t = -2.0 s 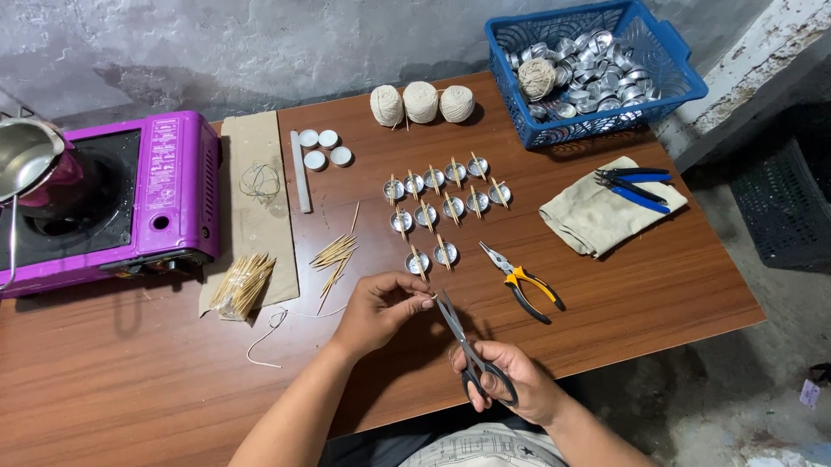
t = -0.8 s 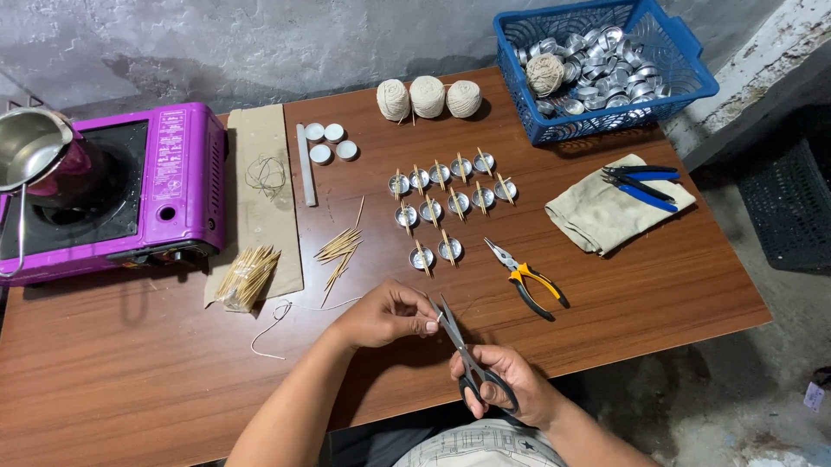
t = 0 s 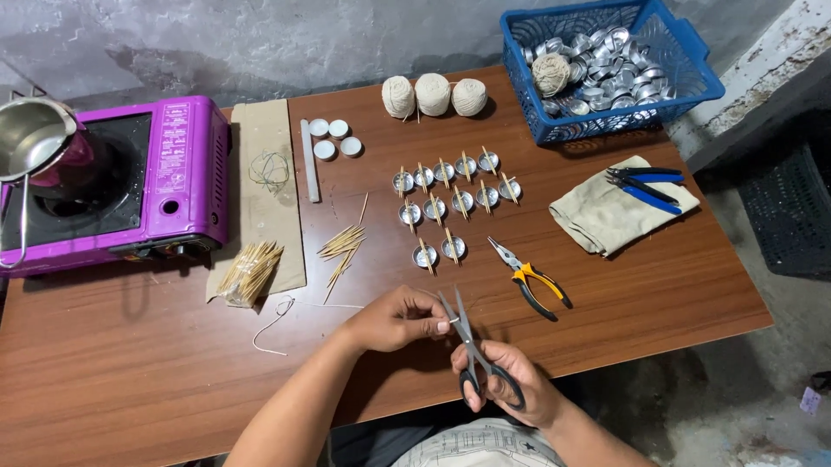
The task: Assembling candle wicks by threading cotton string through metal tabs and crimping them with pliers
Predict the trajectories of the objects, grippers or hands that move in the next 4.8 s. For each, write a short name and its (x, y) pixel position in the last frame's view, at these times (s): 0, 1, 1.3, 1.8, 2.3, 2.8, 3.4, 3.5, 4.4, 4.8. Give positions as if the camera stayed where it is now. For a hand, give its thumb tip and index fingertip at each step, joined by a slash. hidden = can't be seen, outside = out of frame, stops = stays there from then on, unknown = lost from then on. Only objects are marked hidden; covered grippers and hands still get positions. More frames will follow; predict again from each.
black-handled scissors: (473, 348) (477, 341) (477, 342) (479, 342) (476, 346) (475, 346) (469, 349) (470, 348) (610, 281) (616, 303)
long white wick string: (392, 311) (399, 309) (399, 310) (403, 311) (407, 312) (408, 312) (413, 316) (412, 316) (420, 317) (420, 317)
left hand: (449, 326)/(445, 337) (447, 310)/(450, 318) (453, 316)/(451, 324) (450, 316)/(451, 323) (453, 313)/(455, 320) (450, 314)/(459, 284) (457, 320)/(449, 325) (453, 316)/(447, 322) (441, 296)/(439, 295) (436, 288)/(431, 288)
right hand: (490, 382)/(457, 370) (499, 374)/(460, 364) (500, 376)/(459, 365) (499, 372)/(463, 368) (497, 377)/(461, 369) (495, 381)/(460, 368) (473, 381)/(453, 366) (474, 381)/(454, 367) (600, 318)/(619, 307) (626, 319)/(622, 319)

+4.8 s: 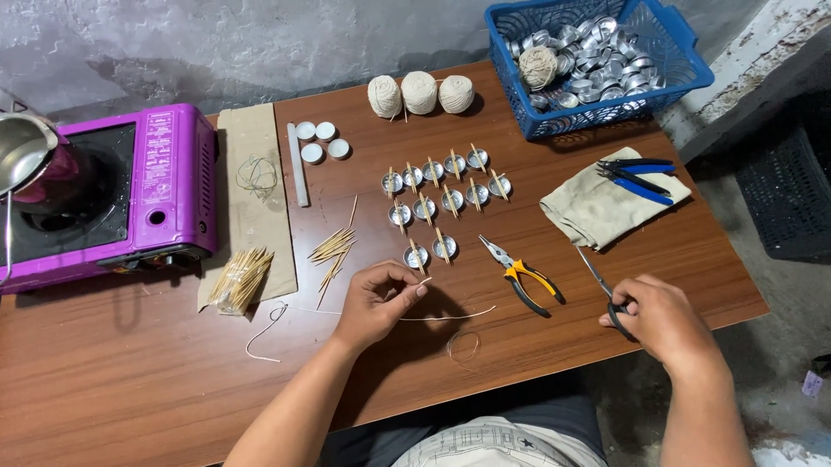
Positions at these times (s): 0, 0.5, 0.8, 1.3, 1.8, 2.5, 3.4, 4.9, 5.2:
short white wick piece: (423, 282) (433, 289) (452, 302) (443, 300) (458, 294) (462, 291) (478, 293) (460, 297) (460, 294)
left hand: (424, 289)/(419, 289) (433, 294)/(428, 297) (451, 307)/(447, 307) (442, 304)/(438, 302) (411, 280)/(406, 262) (316, 246)/(314, 243) (454, 298)/(457, 290) (459, 310)/(444, 312) (456, 305)/(439, 308)
right hand: (619, 312)/(616, 312) (608, 305)/(608, 295) (503, 308)/(498, 282) (441, 302)/(433, 291) (462, 292)/(461, 293) (467, 287)/(466, 290) (485, 285)/(483, 291) (455, 296)/(463, 295) (462, 299)/(465, 271)

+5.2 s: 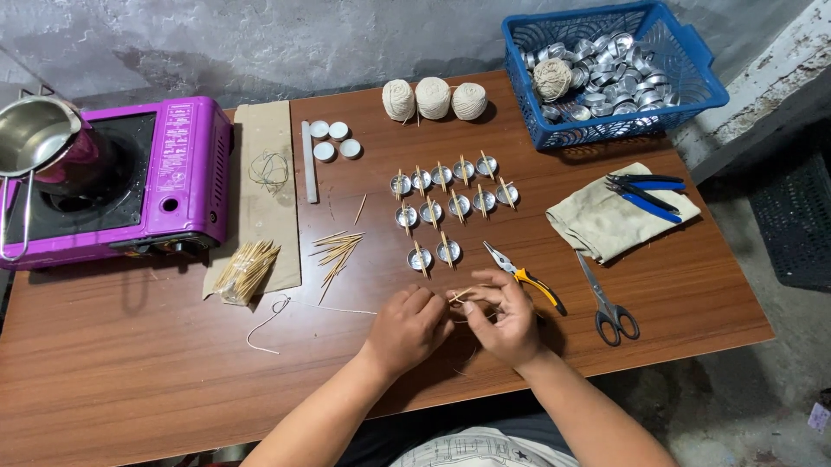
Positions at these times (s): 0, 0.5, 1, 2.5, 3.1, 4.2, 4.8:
short white wick piece: (458, 300) (460, 301) (453, 310) (427, 289) (434, 323) (463, 316) (470, 317)
pair of wooden toothpicks: (457, 296) (454, 298) (451, 307) (429, 281) (434, 283) (435, 281) (452, 298)
thin wire loop: (462, 358) (462, 358) (462, 358) (462, 358) (460, 320) (499, 316) (483, 291)
left hand: (454, 311)/(438, 313) (450, 307)/(444, 303) (450, 314)/(452, 313) (429, 286)/(433, 287) (433, 290)/(437, 289) (431, 289)/(433, 288) (449, 302)/(451, 304)
right hand: (460, 305)/(465, 277) (460, 292)/(456, 290) (454, 303)/(451, 306) (479, 306)/(475, 301) (485, 305)/(477, 297) (522, 302)/(514, 293) (490, 282)/(484, 278)

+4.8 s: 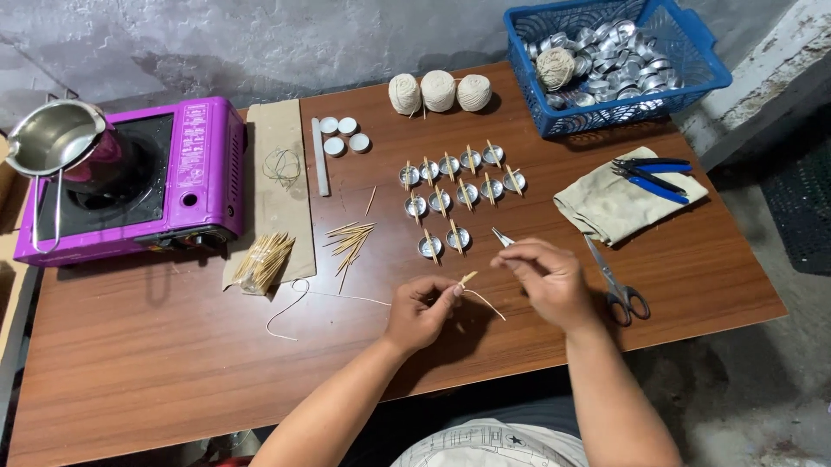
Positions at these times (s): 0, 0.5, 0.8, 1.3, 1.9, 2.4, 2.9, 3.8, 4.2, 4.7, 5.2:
short white wick piece: (482, 300) (471, 300) (471, 300) (470, 298) (463, 293) (461, 295) (461, 292) (458, 293) (447, 281) (459, 283) (467, 264)
pair of wooden toothpicks: (464, 282) (472, 294) (472, 295) (476, 292) (468, 289) (467, 295) (469, 298) (470, 299) (460, 303) (465, 294) (473, 280)
thin wire loop: (493, 270) (481, 306) (479, 309) (475, 305) (483, 315) (486, 321) (484, 320) hidden hidden hidden hidden
left hand: (461, 286)/(463, 287) (472, 299)/(474, 297) (472, 302)/(474, 299) (469, 298)/(472, 298) (461, 294)/(464, 294) (461, 301)/(460, 305) (460, 303)/(458, 308) (460, 297)/(461, 290) (453, 289)/(450, 270) (461, 297)/(468, 297) (477, 304)/(477, 296)
right hand: (501, 262)/(494, 259) (475, 283)/(467, 284) (479, 286)/(469, 293) (463, 304)/(472, 296) (466, 292)/(459, 285) (467, 294)/(457, 292) (468, 296)/(460, 295) (470, 294)/(467, 294) (461, 295)/(457, 298) (468, 290)/(475, 298) (480, 275)/(487, 290)

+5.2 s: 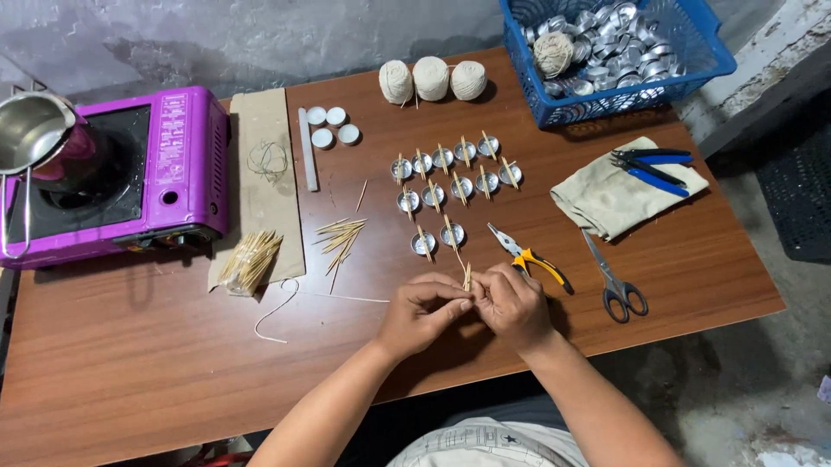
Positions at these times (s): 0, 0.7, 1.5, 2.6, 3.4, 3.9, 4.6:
pair of wooden toothpicks: (467, 279) (462, 304) (454, 296) (467, 285) (454, 297) (463, 285) (466, 286)
left hand: (472, 305)/(471, 296) (448, 289)/(447, 297) (451, 288)/(465, 277) (461, 292)/(465, 284) (449, 292)/(450, 259) (463, 307)/(467, 296) (468, 307)/(466, 297)
right hand: (475, 274)/(481, 289) (465, 303)/(470, 311) (462, 302)/(466, 307) (475, 281)/(477, 291) (461, 305)/(468, 313) (469, 280)/(474, 289) (473, 280)/(474, 287)

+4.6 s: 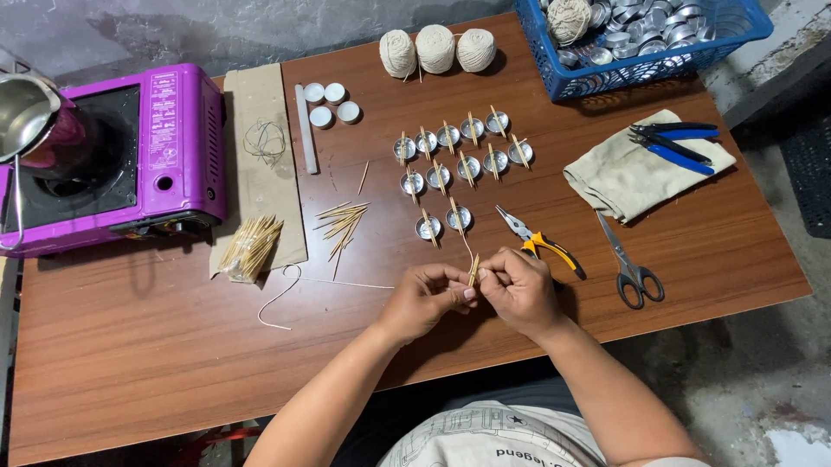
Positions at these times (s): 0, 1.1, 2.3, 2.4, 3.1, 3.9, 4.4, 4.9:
black-handled scissors: (626, 265) (628, 265) (571, 314) (562, 317) (530, 356) (489, 409) (504, 387) (497, 344)
right hand: (481, 265)/(482, 273) (635, 269)/(626, 249) (584, 346)/(551, 318) (567, 355)/(545, 323) (512, 366)/(495, 354) (506, 428)/(454, 407) (506, 429)/(469, 386) (500, 373)/(477, 353)

